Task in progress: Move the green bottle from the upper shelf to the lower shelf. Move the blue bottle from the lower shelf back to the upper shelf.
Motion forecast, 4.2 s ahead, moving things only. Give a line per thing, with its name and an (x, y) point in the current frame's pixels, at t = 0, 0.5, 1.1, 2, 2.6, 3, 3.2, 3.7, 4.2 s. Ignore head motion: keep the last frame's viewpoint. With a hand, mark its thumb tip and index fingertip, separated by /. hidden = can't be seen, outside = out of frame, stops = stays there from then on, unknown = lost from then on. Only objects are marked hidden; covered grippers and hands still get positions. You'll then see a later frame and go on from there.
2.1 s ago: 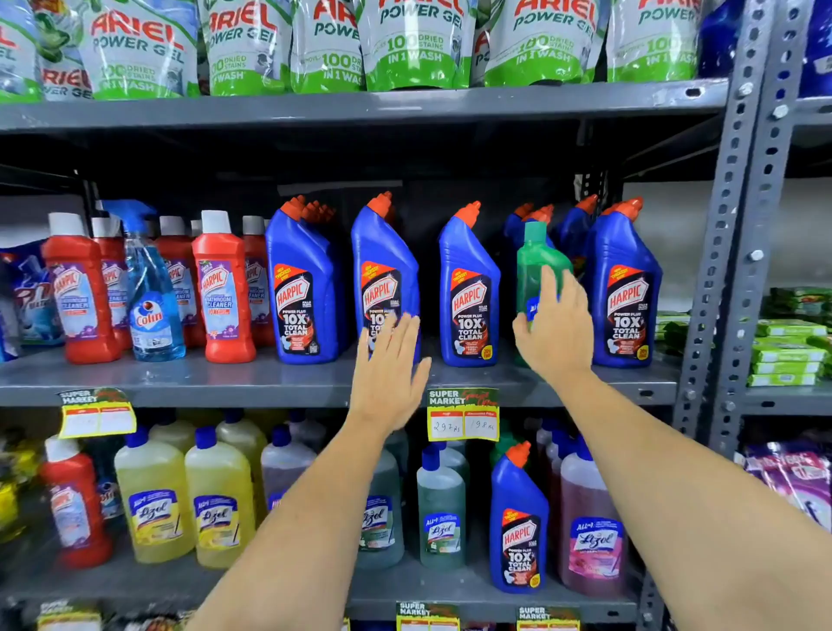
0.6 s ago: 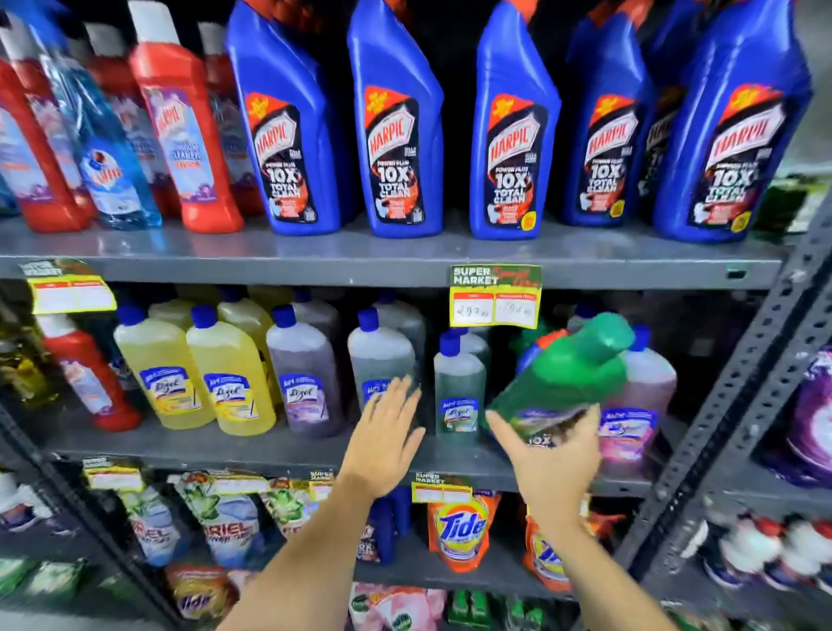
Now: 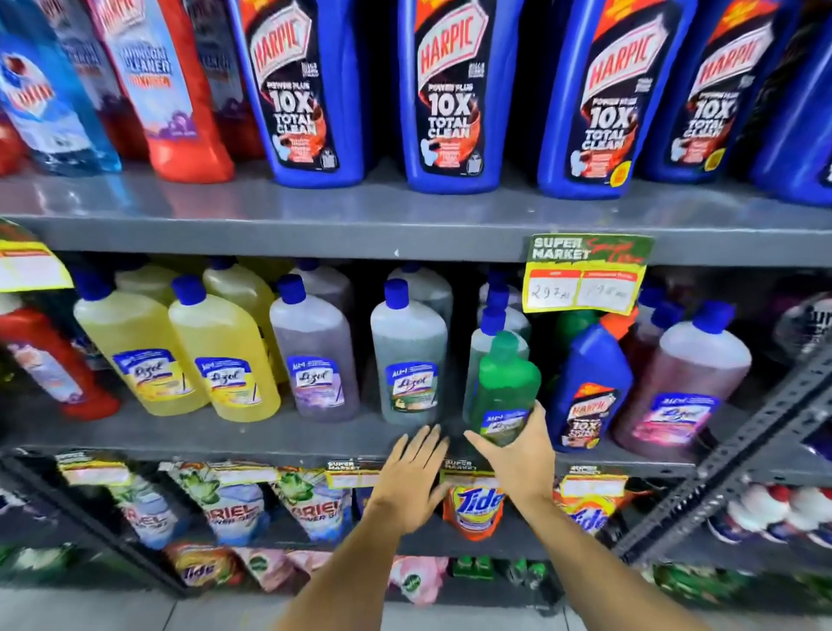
blue Harpic bottle with orange cap: (591, 386) (591, 386) (609, 397) outside (791, 42) (780, 43) (775, 46) (763, 47) (758, 51)
left hand: (445, 487)/(434, 461) (453, 479)/(445, 433) (455, 451)/(464, 414) (560, 219)/(538, 212) (559, 218)/(534, 214) (559, 217)/(535, 211) (559, 217)/(535, 209) (561, 216)/(535, 213) (559, 212)/(539, 193)
right hand: (467, 433)/(517, 404) (580, 406)/(643, 402) (556, 404)/(629, 389) (739, 52)/outside (667, 165)/(800, 94) (669, 148)/(827, 79) (666, 147)/(824, 82) (667, 147)/(817, 82) (675, 150)/(814, 96)

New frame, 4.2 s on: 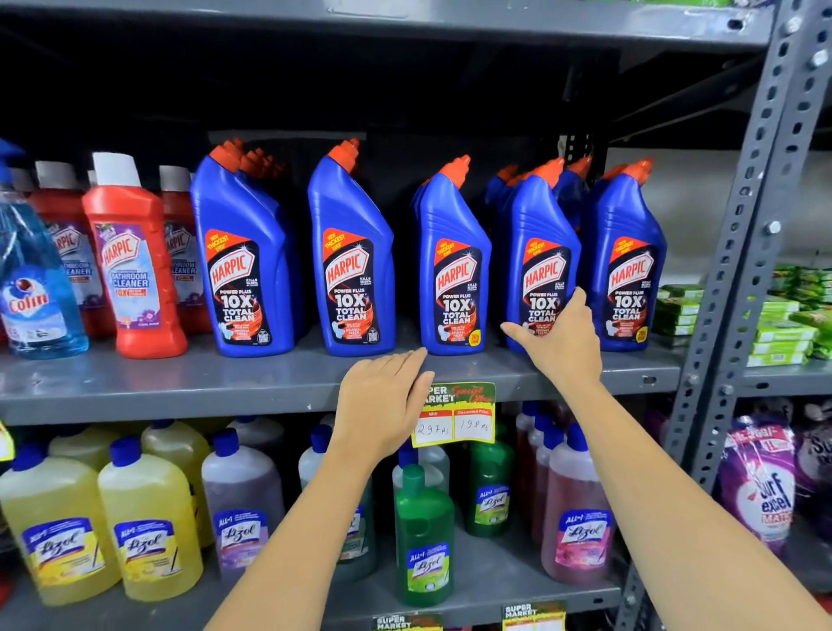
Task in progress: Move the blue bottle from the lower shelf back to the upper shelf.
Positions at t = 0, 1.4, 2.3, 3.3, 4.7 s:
green Lizol bottle: (424, 537) (458, 519) (502, 513) (499, 510) hidden
left hand: (424, 370)/(416, 355) outside/(386, 616) outside/(391, 603) outside/(389, 605) outside
right hand: (505, 322)/(578, 288) (426, 536)/(482, 498) (470, 561)/(514, 533) (473, 558)/(510, 518) (121, 344)/(138, 298)

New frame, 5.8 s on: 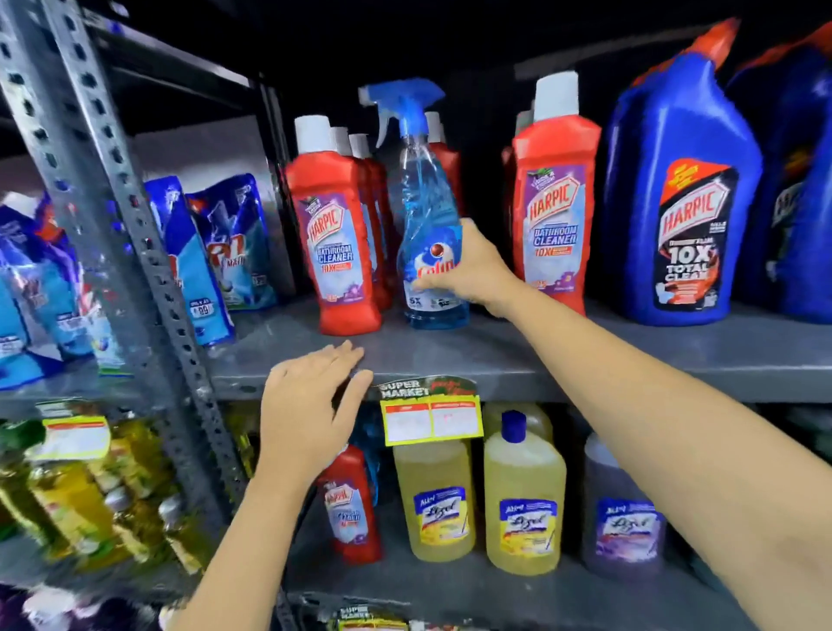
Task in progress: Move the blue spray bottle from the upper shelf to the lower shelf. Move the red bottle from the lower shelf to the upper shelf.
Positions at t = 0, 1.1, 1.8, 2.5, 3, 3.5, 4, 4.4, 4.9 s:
blue Colin spray bottle: (428, 219) (365, 422) (402, 518) (409, 508) (371, 531) stops
red Harpic bottle with white cap: (348, 502) (348, 502) (348, 502) (348, 502) (348, 502) (354, 484) (312, 446) (430, 195) (433, 223)
left hand: (364, 368)/(360, 353) (331, 539)/(340, 495) (341, 622)/(341, 590) (339, 622)/(340, 581) (341, 626)/(341, 581) outside/(339, 585) (335, 600)/(342, 565) (309, 390)/(309, 338) (350, 376)/(353, 349)
right hand: (412, 291)/(445, 239) (374, 523)/(394, 448) (401, 580)/(424, 522) (410, 574)/(440, 529) (329, 556)/(341, 511) (331, 516)/(364, 491) (284, 495)/(302, 450) (381, 261)/(424, 208) (411, 262)/(441, 225)

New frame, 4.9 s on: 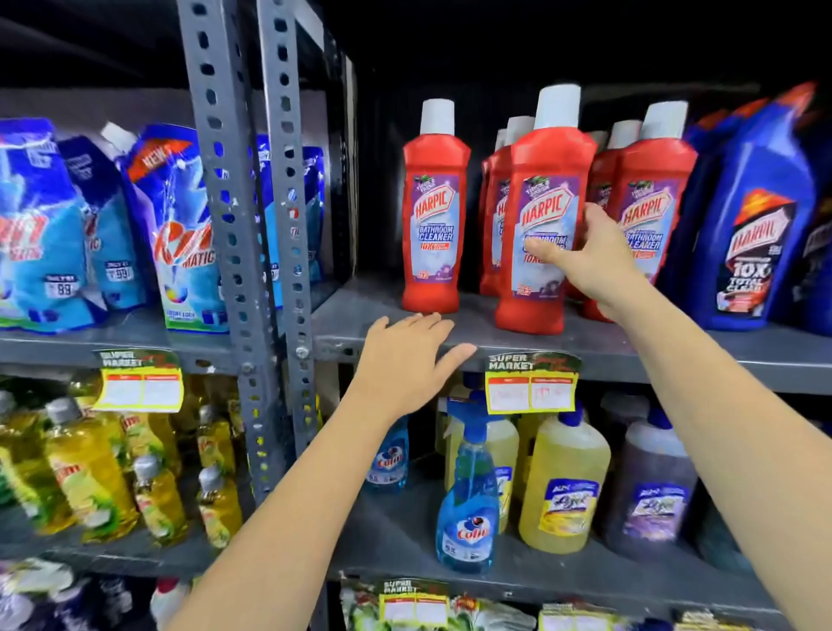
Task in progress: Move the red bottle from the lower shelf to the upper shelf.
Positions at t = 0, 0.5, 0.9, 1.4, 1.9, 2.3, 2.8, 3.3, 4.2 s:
blue Colin spray bottle: (469, 497) (469, 497) (469, 497) (469, 497) (469, 497) (469, 497) (471, 490) (411, 466) (385, 459)
red Harpic bottle with white cap: (545, 215) (538, 217) (528, 214) stops
left hand: (469, 345)/(447, 324) (465, 346)/(450, 317) (468, 346)/(448, 323) (467, 345)/(445, 328) (460, 349)/(447, 313) (427, 483)/(419, 437) (401, 600)/(386, 573) (404, 608)/(390, 559) (404, 612)/(386, 565)
right hand: (526, 247)/(550, 218) (515, 321)/(532, 272) (517, 307)/(525, 262) (519, 306)/(527, 267) (579, 240)/(597, 224) (507, 477)/(514, 455) (461, 539)/(483, 495) (405, 518)/(428, 486) (384, 506)/(404, 469)

